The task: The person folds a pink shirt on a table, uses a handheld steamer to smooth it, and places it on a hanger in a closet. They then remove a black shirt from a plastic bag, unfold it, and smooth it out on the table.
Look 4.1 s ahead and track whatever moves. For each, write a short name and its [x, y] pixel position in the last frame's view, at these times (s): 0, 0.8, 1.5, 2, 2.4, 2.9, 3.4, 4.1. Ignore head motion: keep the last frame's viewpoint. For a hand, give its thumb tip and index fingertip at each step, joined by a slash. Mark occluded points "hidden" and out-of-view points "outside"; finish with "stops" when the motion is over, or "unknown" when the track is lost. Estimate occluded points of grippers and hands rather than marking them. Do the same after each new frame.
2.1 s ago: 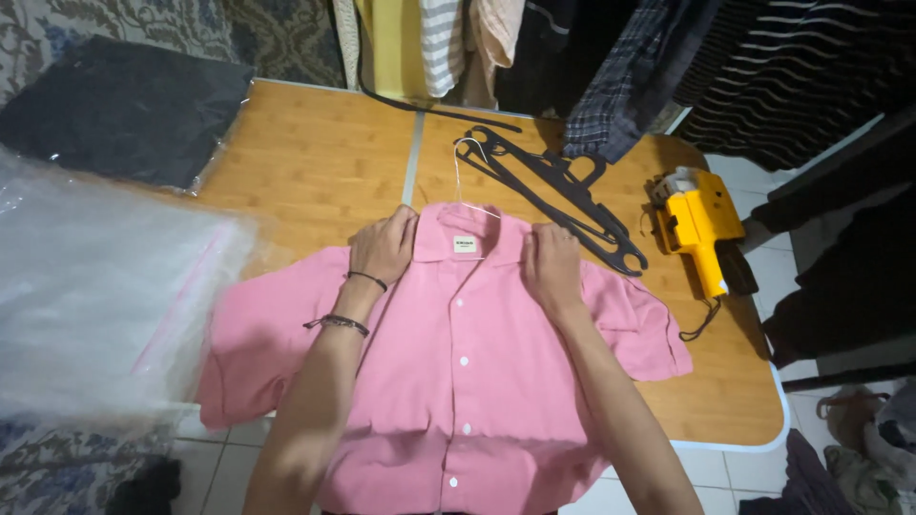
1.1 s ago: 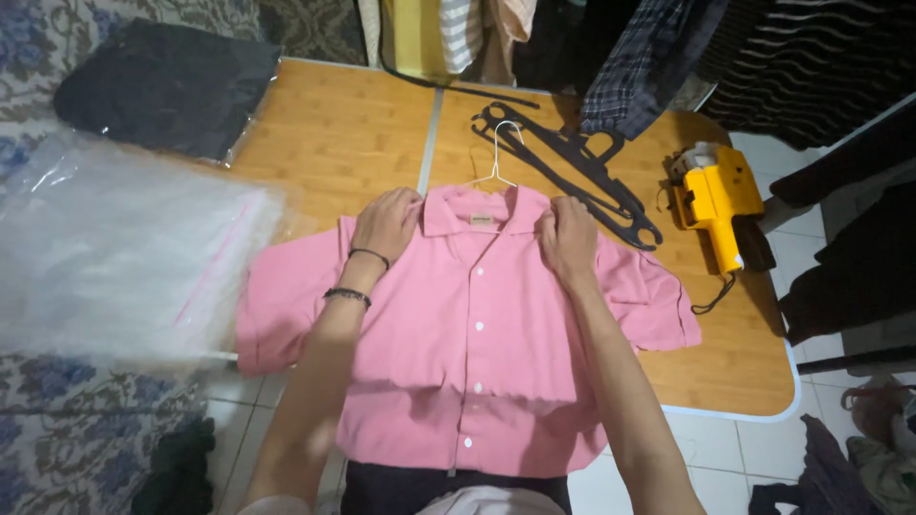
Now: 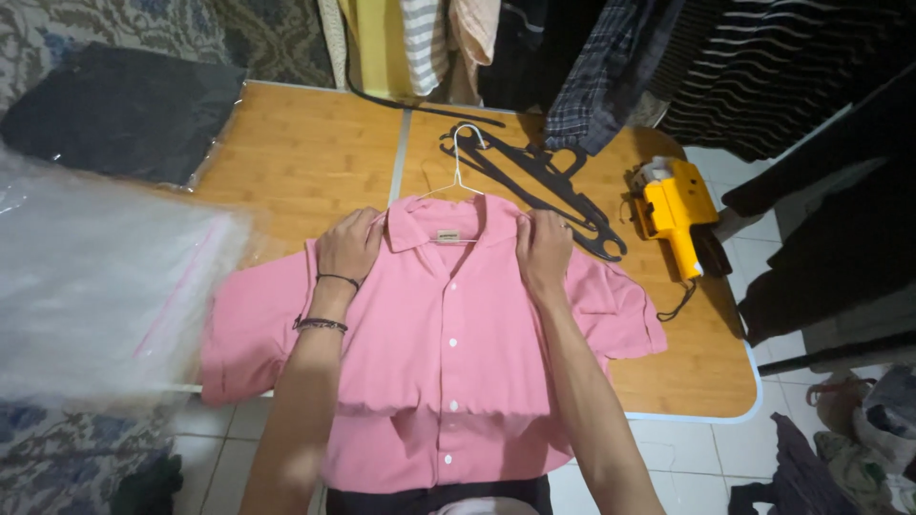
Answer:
pink button-up shirt: [447, 336] [451, 321] [449, 286] [452, 278] [473, 202] outside outside outside
white wire hanger: [458, 186] [459, 191] [464, 197] [500, 180] [520, 42] outside hidden outside
left hand: [381, 220]/[376, 219] [383, 225]/[370, 234] [384, 226]/[374, 235] [369, 210]/[365, 215] [371, 93]/[369, 99] outside outside outside
right hand: [520, 218]/[527, 219] [522, 218]/[528, 221] [525, 224]/[527, 225] [555, 213]/[557, 218] [626, 89]/[629, 101] outside outside outside

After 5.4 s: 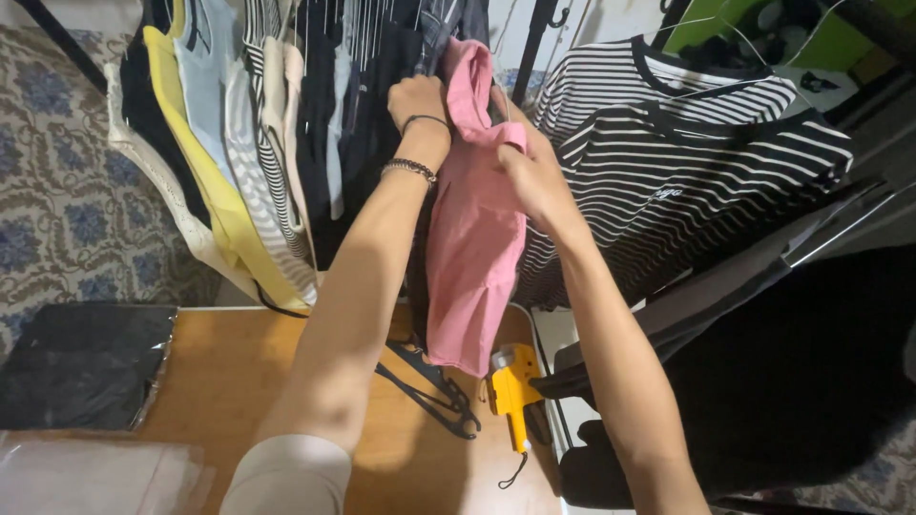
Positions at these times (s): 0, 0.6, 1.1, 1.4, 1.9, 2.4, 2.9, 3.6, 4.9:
pink button-up shirt: [475, 229] [492, 196] [474, 168] [468, 175] [449, 121] [479, 159] [399, 320] stops
left hand: [429, 90]/[430, 99] [425, 104]/[424, 116] [453, 125]/[452, 127] [447, 140]/[442, 124] [435, 186]/[426, 166] [451, 252]/[447, 250] [352, 449]/[351, 444] [291, 486]/[290, 484] [300, 495]/[301, 494]
right hand: [504, 156]/[491, 98] [520, 58]/[529, 8] [484, 48]/[495, 2] [479, 70]/[495, 27] [454, 142]/[469, 113] [475, 260]/[481, 259] [397, 410]/[403, 395] [324, 471]/[327, 458] [324, 479]/[322, 480]

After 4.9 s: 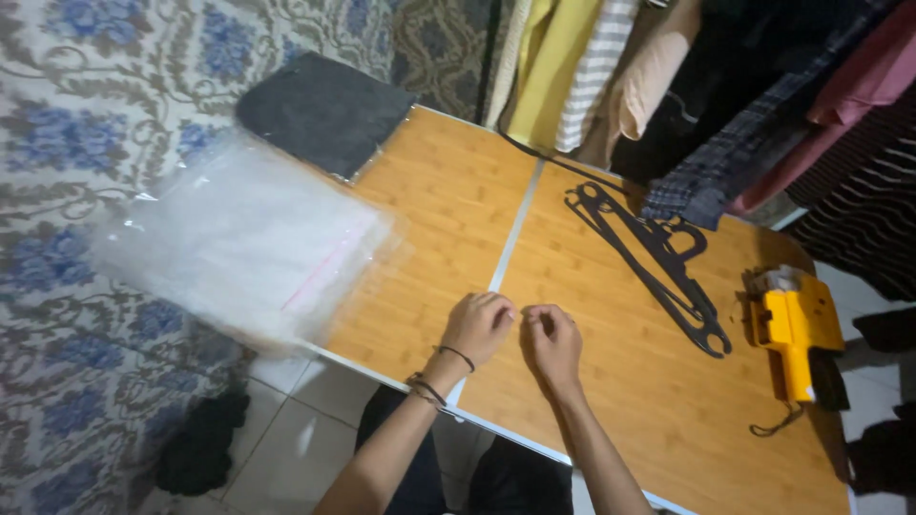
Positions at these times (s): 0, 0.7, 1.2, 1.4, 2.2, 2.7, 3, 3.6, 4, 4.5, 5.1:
folded black button-up shirt: [323, 113] [323, 113] [323, 113] [323, 113] [329, 100] [342, 102] [368, 117] [459, 191] [520, 238] [571, 271] [571, 278]
clear plastic garment bag: [326, 116] [326, 116] [326, 116] [326, 116] [332, 103] [345, 105] [371, 120] [460, 195] [522, 243] [571, 278] [568, 292]
left hand: [511, 312]/[509, 315] [519, 315]/[512, 317] [490, 273]/[489, 273] [434, 215]/[432, 208] [365, 163]/[354, 142] [364, 129]/[364, 127] [384, 158]/[384, 156] [473, 238]/[473, 231] [519, 309]/[518, 281] [522, 334]/[521, 310] [514, 349]/[506, 327]
right hand: [532, 315]/[527, 317] [530, 318]/[529, 317] [508, 276]/[509, 266] [455, 218]/[456, 203] [385, 164]/[380, 135] [389, 147]/[386, 108] [411, 160]/[403, 143] [500, 241]/[497, 222] [548, 304]/[547, 279] [564, 351]/[581, 318] [588, 379]/[603, 350]

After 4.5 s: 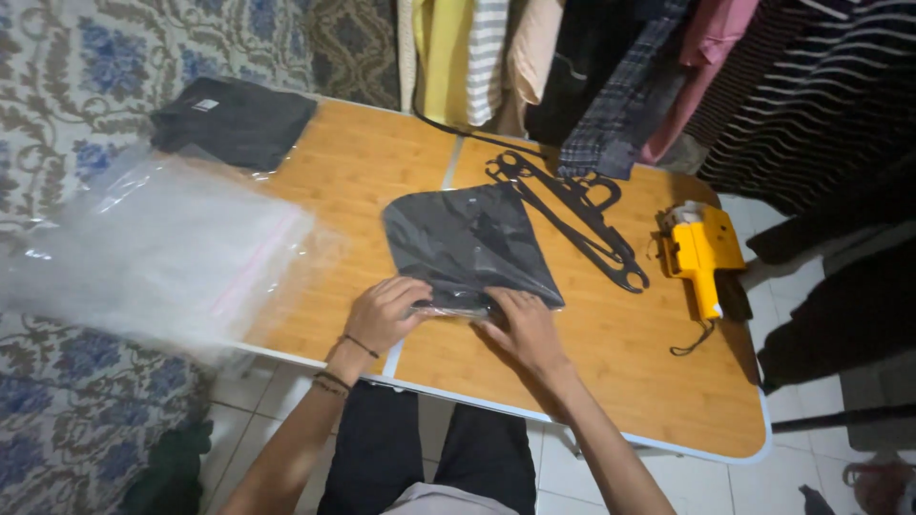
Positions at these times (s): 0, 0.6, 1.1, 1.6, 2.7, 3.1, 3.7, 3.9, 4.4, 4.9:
folded black button-up shirt: [469, 248] [472, 253] [457, 261] [455, 262] [447, 263] [448, 267] [448, 268] [446, 272] stops
clear plastic garment bag: [469, 255] [470, 266] [456, 276] [455, 275] [450, 279] [451, 288] [452, 290] [451, 293] [460, 299] [462, 299]
left hand: [433, 316]/[428, 294] [426, 333]/[416, 313] [449, 379]/[441, 332] [441, 333]/[442, 320] [453, 362]/[433, 349] [426, 370]/[437, 357] [422, 396]/[448, 377] [438, 405]/[453, 390] [499, 437]/[508, 416] [482, 430]/[492, 368]
right hand: [479, 325]/[489, 291] [498, 346]/[508, 316] [533, 323]/[527, 319] [490, 361]/[489, 348] [544, 362]/[540, 354] [572, 373]/[558, 357] [571, 378]/[569, 366] [572, 382]/[570, 367] [496, 405]/[499, 361] [509, 394]/[508, 379]

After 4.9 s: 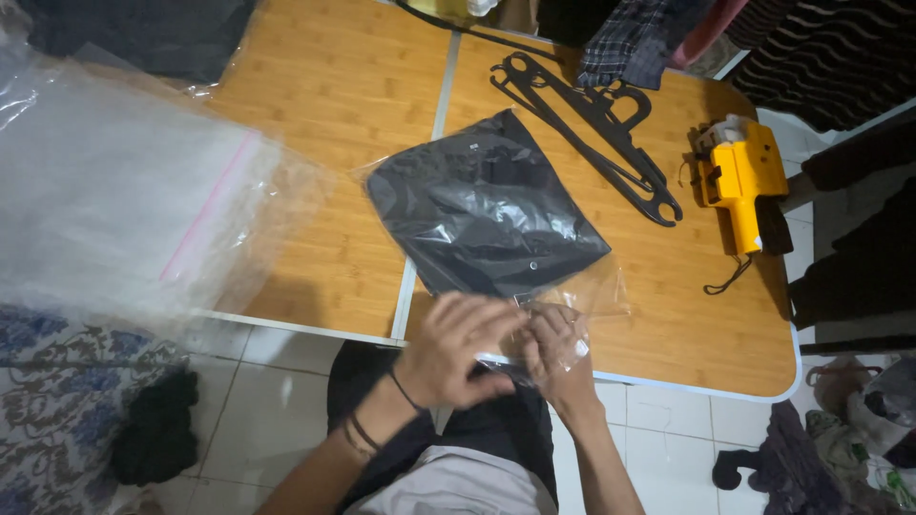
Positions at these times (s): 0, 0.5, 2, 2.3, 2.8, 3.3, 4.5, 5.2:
folded black button-up shirt: [487, 207] [491, 220] [489, 222] [485, 221] [486, 221] [519, 254] [526, 264] [612, 282]
clear plastic garment bag: [498, 236] [498, 242] [497, 242] [493, 241] [487, 232] [481, 236] [473, 237] [438, 239]
left hand: [512, 380]/[518, 310] [436, 206]/[423, 165] [399, 143]/[388, 134] [400, 146]/[394, 160] [389, 141]/[389, 150] [381, 139]/[383, 149] [415, 115]/[418, 110] [327, 149]/[328, 146]
right hand: [527, 334]/[526, 318] [524, 318]/[528, 311] [519, 317]/[519, 299] [526, 317]/[525, 299] [546, 322]/[541, 296] [598, 334]/[598, 318] [615, 294]/[632, 274] [701, 300]/[722, 283]

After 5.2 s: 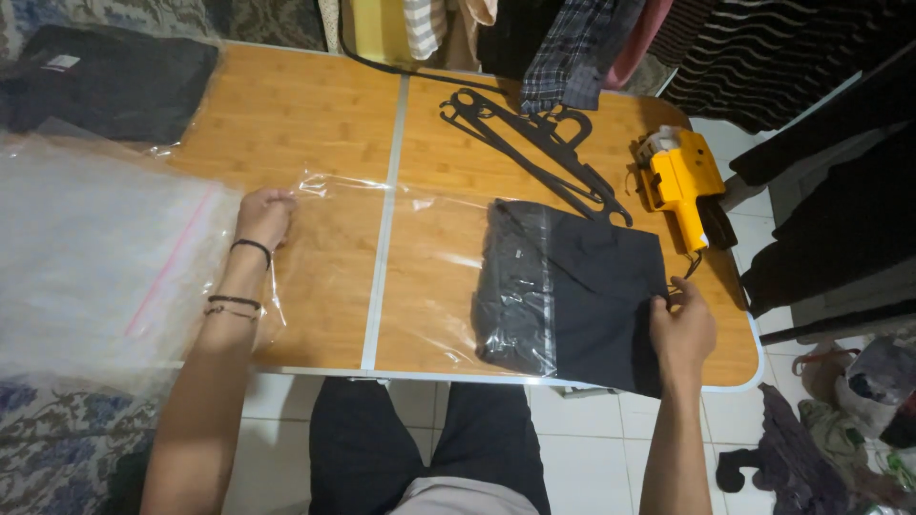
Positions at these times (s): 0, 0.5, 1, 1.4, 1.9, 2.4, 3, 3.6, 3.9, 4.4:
clear plastic garment bag: [408, 275] [363, 266] [352, 269] [353, 278] [351, 281] [341, 283] [335, 275] [127, 285] [80, 292] [67, 289]
left hand: [290, 203]/[292, 200] [233, 194]/[234, 191] [258, 214]/[248, 179] [296, 262]/[270, 223] [271, 246]/[258, 216] [231, 262]/[213, 262] [233, 253]/[213, 244] [21, 219]/outside outside outside
right hand: [659, 299]/[677, 280] [574, 293]/[593, 272] [424, 284]/[435, 245] [363, 326]/[385, 279] [372, 316]/[389, 273] [379, 337]/[390, 297] [378, 338]/[388, 303] [309, 345]/[314, 302] [238, 356]/[239, 311] [155, 363]/[162, 320]

